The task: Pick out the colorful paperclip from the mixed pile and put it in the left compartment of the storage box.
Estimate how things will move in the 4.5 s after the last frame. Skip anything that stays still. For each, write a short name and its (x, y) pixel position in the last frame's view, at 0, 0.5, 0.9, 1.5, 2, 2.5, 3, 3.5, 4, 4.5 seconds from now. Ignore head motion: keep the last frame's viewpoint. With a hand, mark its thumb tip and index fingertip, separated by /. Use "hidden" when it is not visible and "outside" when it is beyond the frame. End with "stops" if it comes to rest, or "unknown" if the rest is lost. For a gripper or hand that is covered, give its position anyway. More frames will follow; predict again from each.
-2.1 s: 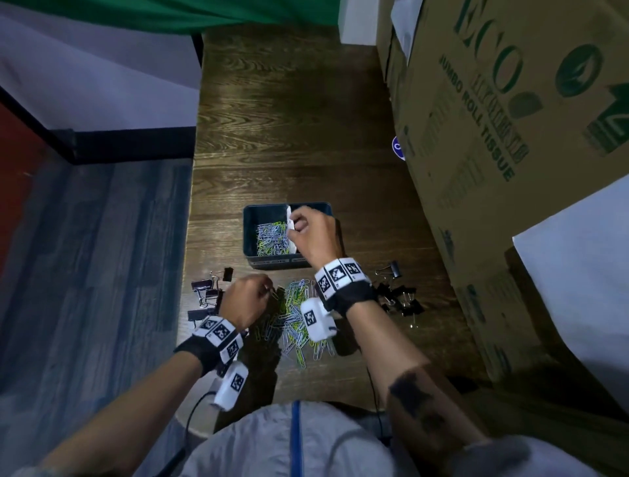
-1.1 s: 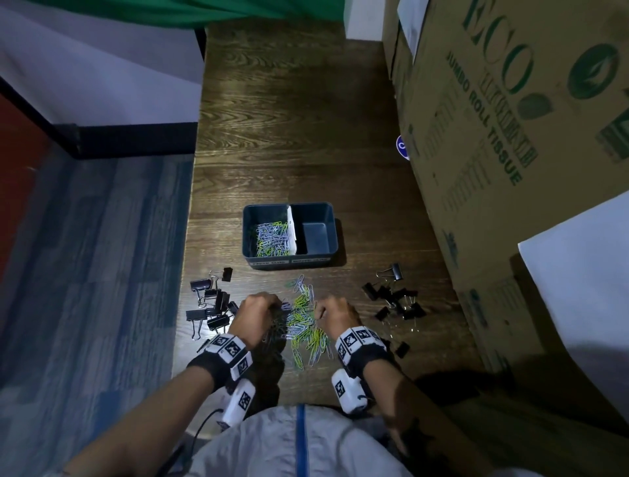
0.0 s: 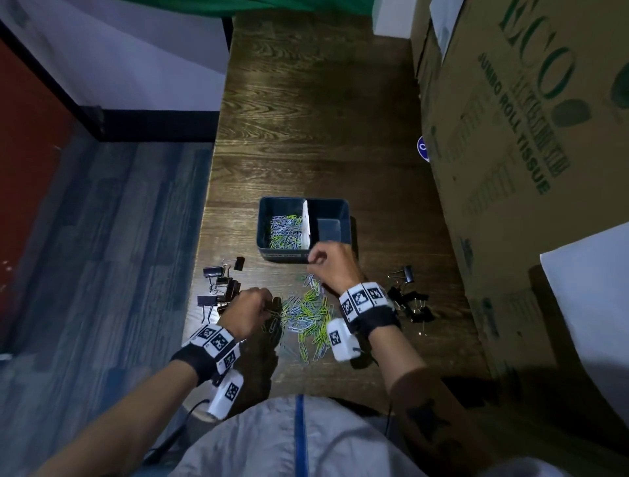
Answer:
left hand: (267, 317)/(271, 305) (285, 332)/(285, 313) (298, 356)/(290, 298) (281, 312)/(287, 307) (282, 246)/(281, 240) (264, 274)/(273, 269) (285, 335)/(281, 295) (277, 320)/(281, 298) (290, 336)/(304, 300) (288, 323)/(294, 316)
right hand: (311, 269)/(310, 266) (320, 338)/(323, 328) (317, 333)/(310, 281) (327, 312)/(319, 304) (324, 297)/(322, 299) (292, 219)/(293, 211) (313, 316)/(307, 282) (312, 317)/(300, 297) (319, 345)/(324, 294) (329, 315)/(318, 306)

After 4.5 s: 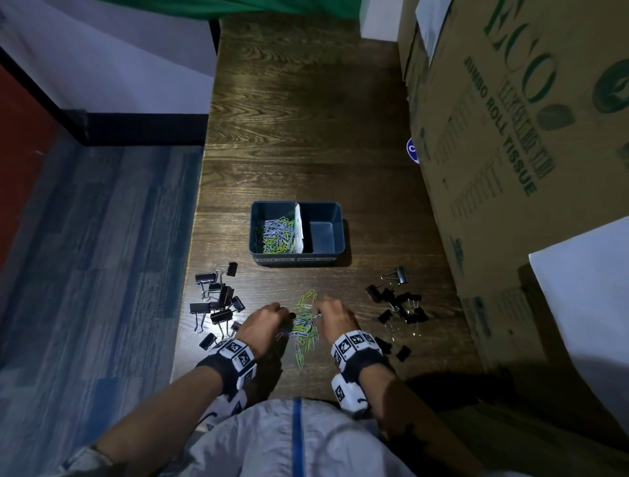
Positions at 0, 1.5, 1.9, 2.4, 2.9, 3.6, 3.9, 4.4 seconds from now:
left hand: (283, 328)/(288, 321) (255, 327)/(264, 322) (269, 338)/(268, 314) (277, 341)/(271, 335) (295, 352)/(284, 350) (295, 349)/(280, 345) (296, 352)/(281, 305) (284, 329)/(290, 315)
right hand: (324, 319)/(313, 310) (299, 268)/(296, 260) (328, 326)/(317, 297) (330, 332)/(326, 316) (329, 363)/(337, 356) (298, 346)/(317, 313) (307, 358)/(310, 298) (320, 316)/(309, 307)

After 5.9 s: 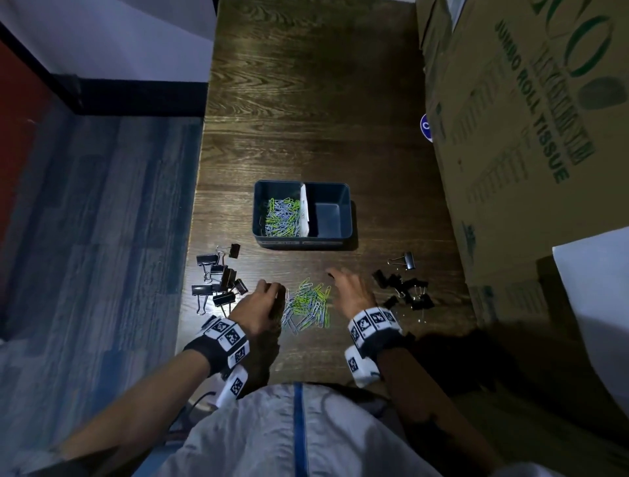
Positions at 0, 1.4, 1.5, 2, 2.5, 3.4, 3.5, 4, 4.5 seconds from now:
left hand: (278, 328)/(282, 294) (282, 303)/(283, 301) (281, 298)/(284, 295) (286, 206)/(282, 201) (272, 305)/(277, 299) (304, 329)/(294, 296) (305, 339)/(301, 292) (283, 320)/(297, 303) (287, 226)/(287, 217)
right hand: (339, 299)/(325, 270) (333, 308)/(322, 299) (333, 306)/(323, 304) (324, 259)/(321, 263) (299, 250)/(297, 235) (323, 334)/(326, 289) (323, 340)/(323, 291) (330, 309)/(320, 297) (325, 293)/(319, 289)

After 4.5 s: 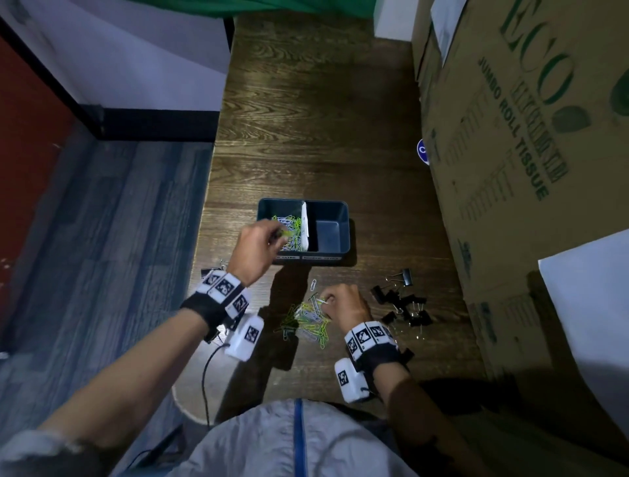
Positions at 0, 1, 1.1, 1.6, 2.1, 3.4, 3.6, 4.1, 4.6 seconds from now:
bunch of colorful paperclips: (309, 320) (303, 319) (301, 321) (307, 323) (307, 320) (291, 232) (281, 230) stops
left hand: (287, 240)/(287, 231) (293, 344)/(287, 297) (296, 341)/(291, 295) (285, 335)/(285, 311) (294, 346)/(296, 299) (284, 229)/(282, 220) (275, 256)/(279, 253) (277, 334)/(289, 307) (284, 325)/(286, 304)
right hand: (324, 307)/(318, 303) (318, 320)/(308, 287) (317, 328)/(304, 299) (320, 345)/(319, 312) (307, 345)/(313, 304) (299, 253)/(299, 247) (287, 232)/(292, 219) (336, 335)/(321, 317) (318, 333)/(312, 309)

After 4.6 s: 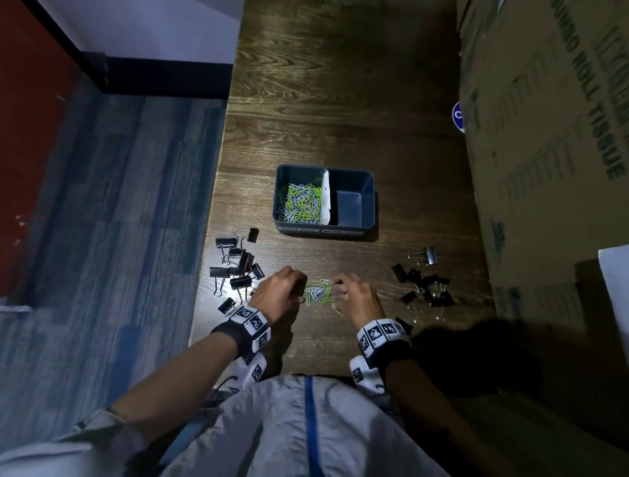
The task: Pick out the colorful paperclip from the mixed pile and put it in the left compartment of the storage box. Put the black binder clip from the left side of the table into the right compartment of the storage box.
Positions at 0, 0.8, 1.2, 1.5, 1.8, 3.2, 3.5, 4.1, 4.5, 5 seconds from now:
left hand: (301, 300)/(303, 279) (308, 294)/(313, 292) (306, 252)/(307, 247) (309, 202)/(303, 188) (296, 250)/(297, 246) (302, 299)/(304, 293) (291, 286)/(294, 285) (291, 215)/(296, 208) (255, 272)/(256, 263) (270, 256)/(257, 226)
right hand: (335, 308)/(330, 284) (327, 294)/(325, 290) (328, 302)/(330, 306) (330, 281)/(326, 282) (319, 206)/(319, 210) (329, 299)/(329, 300) (330, 309)/(331, 308) (328, 218)/(330, 212) (317, 247)/(311, 253) (327, 277)/(317, 263)

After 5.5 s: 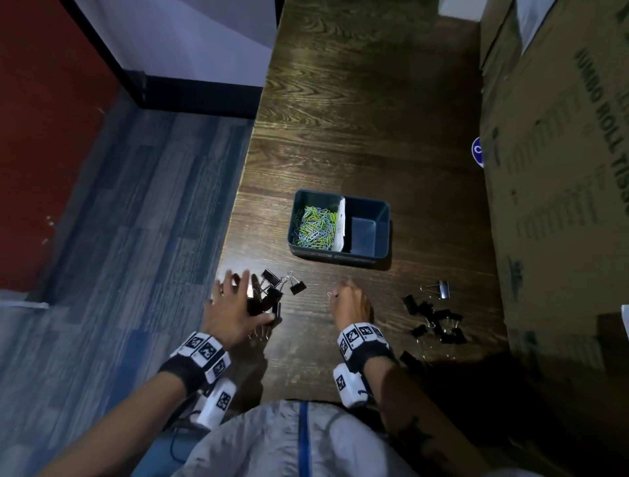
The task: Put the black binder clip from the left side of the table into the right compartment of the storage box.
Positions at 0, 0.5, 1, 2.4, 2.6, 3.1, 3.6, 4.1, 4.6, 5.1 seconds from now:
bunch of black binder clips: (267, 295) (293, 299) (316, 309) (330, 340) (326, 350) (330, 326) (353, 344) (361, 342) (365, 342) (399, 247)
bunch of black binder clips: (434, 320) (434, 320) (433, 307) (348, 308) (344, 317) (331, 314) (349, 335) (348, 334) (349, 352) (349, 352)
single pale paperclip: (331, 294) (325, 278) hidden hidden hidden hidden hidden hidden hidden hidden
left hand: (274, 314)/(246, 270) (289, 326)/(286, 285) (304, 314)/(296, 271) (297, 345)/(310, 307) (302, 333)/(297, 295) (306, 341)/(329, 274) (325, 346)/(331, 280) (335, 331)/(346, 300) (329, 298)/(334, 297) (374, 213)/(367, 200)
right hand: (337, 296)/(334, 296) (331, 279)/(326, 279) (425, 278)/(452, 263) (338, 335)/(358, 310) (346, 319)/(373, 297) (324, 347)/(325, 290) (342, 357)/(365, 304) (342, 346)/(353, 307) (367, 319)/(363, 317) (383, 261)/(383, 256)

